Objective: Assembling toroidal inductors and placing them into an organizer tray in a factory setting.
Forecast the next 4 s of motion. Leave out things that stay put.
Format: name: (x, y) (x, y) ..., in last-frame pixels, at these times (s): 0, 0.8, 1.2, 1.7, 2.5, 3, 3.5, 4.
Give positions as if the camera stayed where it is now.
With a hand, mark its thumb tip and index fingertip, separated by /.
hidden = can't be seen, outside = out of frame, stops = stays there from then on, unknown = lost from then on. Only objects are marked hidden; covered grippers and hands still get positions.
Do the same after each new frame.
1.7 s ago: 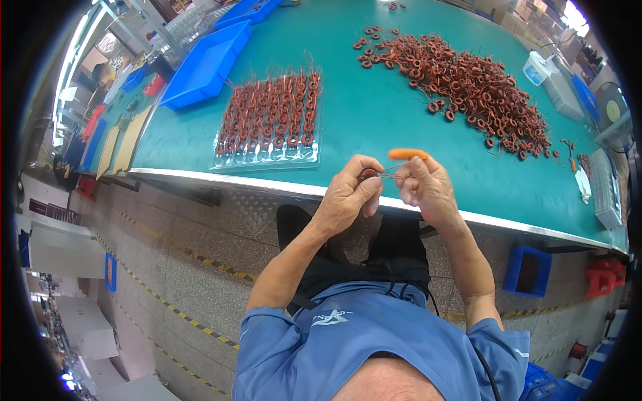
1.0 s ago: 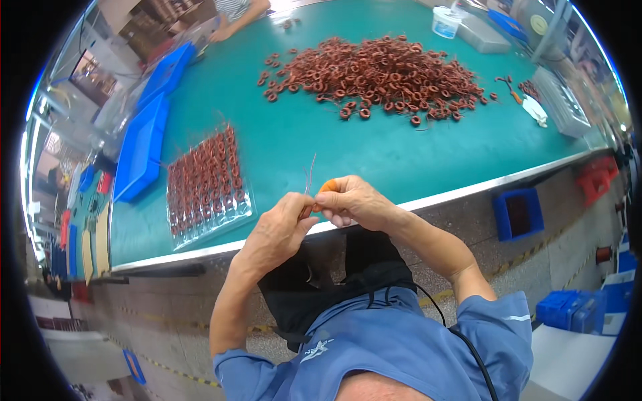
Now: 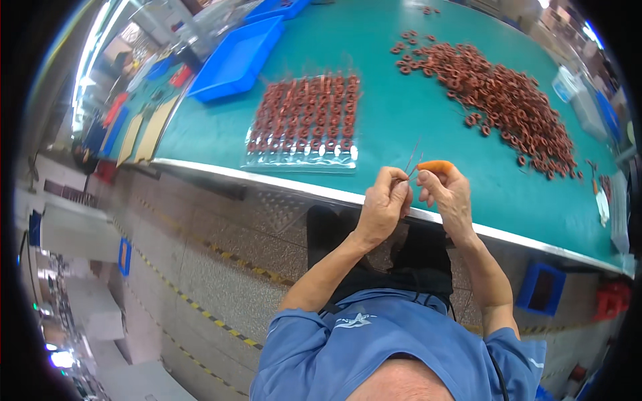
copper-wound toroidal inductor: (400, 184) (246, 148) (249, 151) (254, 156) stops
copper-wound toroidal inductor: hidden hidden hidden hidden hidden (480, 95) (452, 168) (444, 182)
left hand: (405, 183)/(405, 178) (270, 208)/(265, 201) (290, 211)/(289, 204) (360, 230)/(360, 229) (428, 223)/(431, 221) (446, 160)/(445, 143) (442, 159)/(443, 164) (441, 170)/(447, 175)
right hand: (421, 172)/(418, 169) (249, 140)/(249, 137) (243, 153)/(243, 149) (447, 79)/(459, 63) (477, 96)/(476, 90) (500, 101)/(493, 93) (462, 162)/(458, 155) (458, 180)/(458, 174)

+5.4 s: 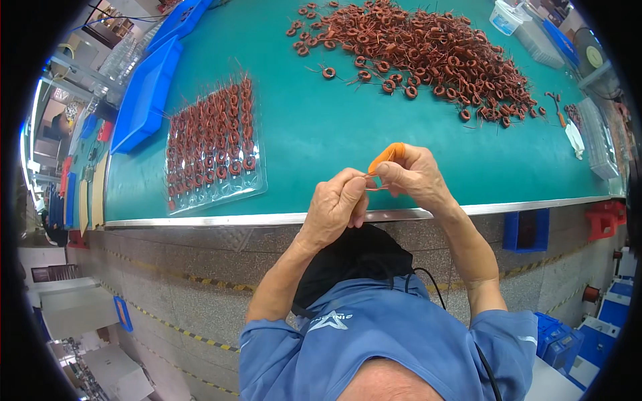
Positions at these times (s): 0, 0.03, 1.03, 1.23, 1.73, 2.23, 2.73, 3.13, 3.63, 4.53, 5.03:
copper-wound toroidal inductor: (365, 181) (365, 182) (345, 169) (370, 173) (372, 181) (366, 188) (227, 198) (179, 203) stops
copper-wound toroidal inductor: hidden hidden hidden hidden hidden hidden hidden hidden hidden (393, 51) (340, 160)
left hand: (367, 182)/(372, 179) (367, 183)/(373, 180) (358, 167)/(354, 154) (372, 176)/(367, 158) (383, 196)/(372, 173) (368, 185)/(375, 184) (293, 207)/(294, 201) (178, 199)/(176, 197) (171, 217)/(168, 211) (308, 157)/(303, 137) (336, 134)/(353, 144)
right hand: (382, 156)/(376, 167) (381, 159)/(375, 168) (391, 160)/(381, 162) (385, 161)/(375, 172) (389, 173)/(391, 178) (377, 174)/(367, 156) (376, 140)/(358, 141) (427, 76)/(432, 59) (423, 57)/(428, 47) (408, 38)/(407, 47) (380, 168)/(361, 138)

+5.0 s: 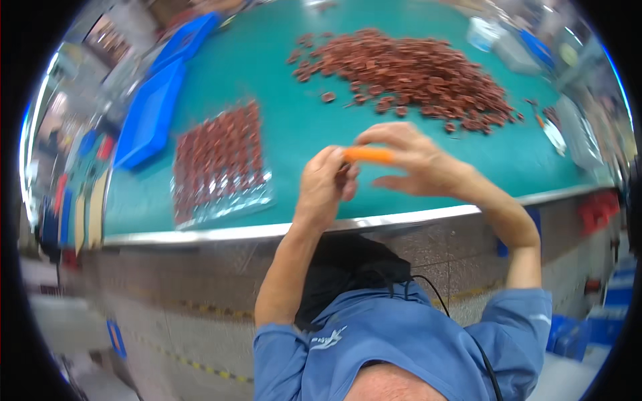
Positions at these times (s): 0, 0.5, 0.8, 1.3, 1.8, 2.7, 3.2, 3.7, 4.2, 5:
copper-wound toroidal inductor: (343, 170) (366, 181) (361, 182) (354, 184) (344, 188) (349, 199) (351, 206) (349, 200) (358, 206) hidden
left hand: (338, 148)/(353, 157) (356, 174)/(364, 173) (366, 173)/(377, 174) (353, 176)/(364, 177) (353, 187)/(355, 180) (344, 193)/(352, 202) (361, 205)/(367, 200) (360, 198)/(354, 182) (368, 222)/(358, 203) (354, 226)/(358, 224)
right hand: (378, 175)/(362, 148) (368, 169)/(364, 167) (382, 191)/(386, 185) (376, 165)/(372, 169) (377, 164)/(367, 160) (380, 178)/(367, 181) (388, 179)/(371, 189) (378, 189)/(370, 200) (374, 201)/(375, 207) (371, 196)/(357, 203)

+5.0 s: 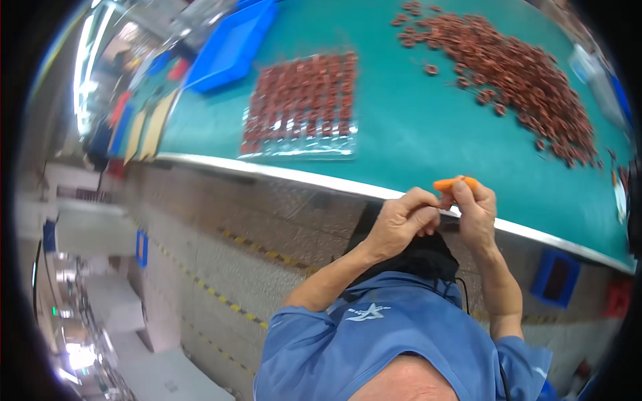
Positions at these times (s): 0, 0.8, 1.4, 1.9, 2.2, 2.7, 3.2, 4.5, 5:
copper-wound toroidal inductor: hidden hidden hidden hidden (521, 88) (490, 116) (460, 122) (455, 142) (452, 141)
left hand: (428, 207)/(431, 206) (251, 146)/(251, 146) (257, 166)/(257, 164) (347, 166)/(346, 163) (381, 169)/(381, 165) (470, 144)/(458, 113) (467, 126)/(465, 117) (461, 141)/(470, 142) (445, 139)/(454, 145)
right hand: (454, 182)/(437, 184) (521, 122)/(525, 109) (521, 99)/(525, 90) (518, 106)/(519, 94) (532, 91)/(528, 80) (508, 96)/(502, 85) (477, 98)/(473, 82) (481, 125)/(472, 116) (465, 150)/(470, 141)

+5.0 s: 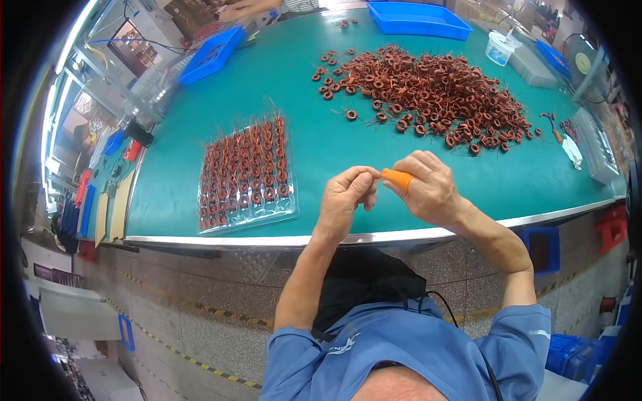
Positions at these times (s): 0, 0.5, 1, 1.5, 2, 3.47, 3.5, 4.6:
copper-wound toroidal inductor: (373, 177) (372, 175) (352, 183) (349, 189) (361, 195) (356, 213) (356, 212) (353, 208)
left hand: (371, 176)/(382, 178) (376, 171)/(384, 167) (367, 183)/(365, 166) (365, 186)/(363, 172) (364, 193)/(372, 193) (368, 227)/(367, 205) (367, 226)/(366, 205) (368, 206)/(364, 195)
right hand: (390, 180)/(392, 171) (396, 155)/(389, 157) (400, 161)/(387, 158) (388, 172)/(377, 180) (386, 174)/(378, 177) (375, 193)/(375, 206) (374, 194)/(375, 206) (375, 195)/(372, 188)

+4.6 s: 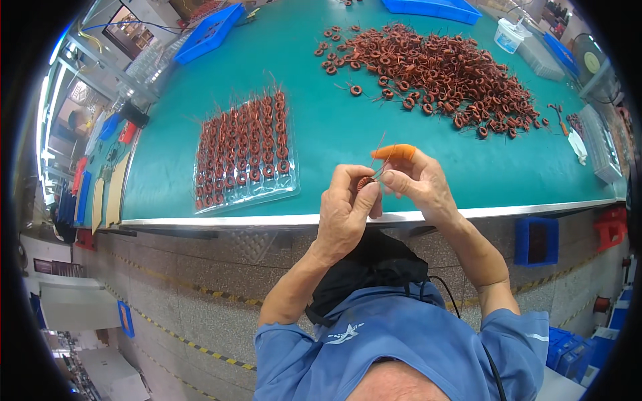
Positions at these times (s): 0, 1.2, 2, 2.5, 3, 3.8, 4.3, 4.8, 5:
copper-wound toroidal inductor: (366, 184) (215, 196) (224, 195) (231, 195) stops
copper-wound toroidal inductor: hidden hidden (441, 106) (388, 163) (389, 175) (379, 164) (380, 172) hidden hidden
left hand: (377, 184)/(372, 172) (211, 190)/(212, 190) (252, 183)/(251, 178) (394, 162)/(398, 155) (392, 174)/(404, 165) (392, 160)/(395, 150) (387, 166)/(397, 162) (382, 159)/(392, 165) (374, 156)/(386, 159)
right hand: (385, 173)/(381, 165) (461, 118)/(464, 107) (454, 108)/(450, 102) (407, 160)/(399, 148) (404, 172)/(400, 157) (404, 171)/(407, 159) (400, 178)/(405, 164) (396, 172)/(402, 166) (401, 161)/(398, 156)

